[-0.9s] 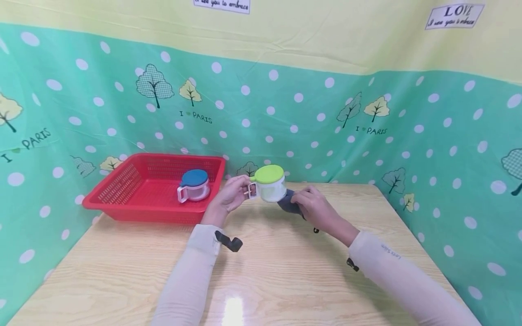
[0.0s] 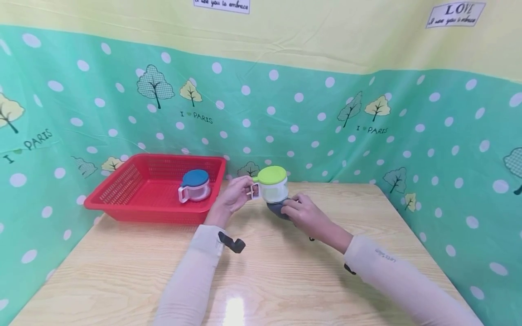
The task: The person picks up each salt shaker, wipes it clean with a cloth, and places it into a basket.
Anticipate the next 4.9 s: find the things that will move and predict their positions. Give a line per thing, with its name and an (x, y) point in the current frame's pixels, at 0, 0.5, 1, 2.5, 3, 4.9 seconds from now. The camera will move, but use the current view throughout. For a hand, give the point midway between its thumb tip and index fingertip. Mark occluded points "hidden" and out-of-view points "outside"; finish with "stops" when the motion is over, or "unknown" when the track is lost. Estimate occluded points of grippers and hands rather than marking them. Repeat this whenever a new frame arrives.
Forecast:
salt shaker with green lid: (272, 184) (273, 184) (272, 182) (268, 179) (261, 174) (165, 175)
dark gray cloth: (278, 209) (285, 204) (286, 199) (277, 205) (301, 185) (338, 192)
left hand: (249, 185) (250, 184) (248, 184) (246, 181) (239, 177) (148, 172)
right hand: (284, 214) (288, 209) (288, 207) (284, 212) (306, 196) (342, 191)

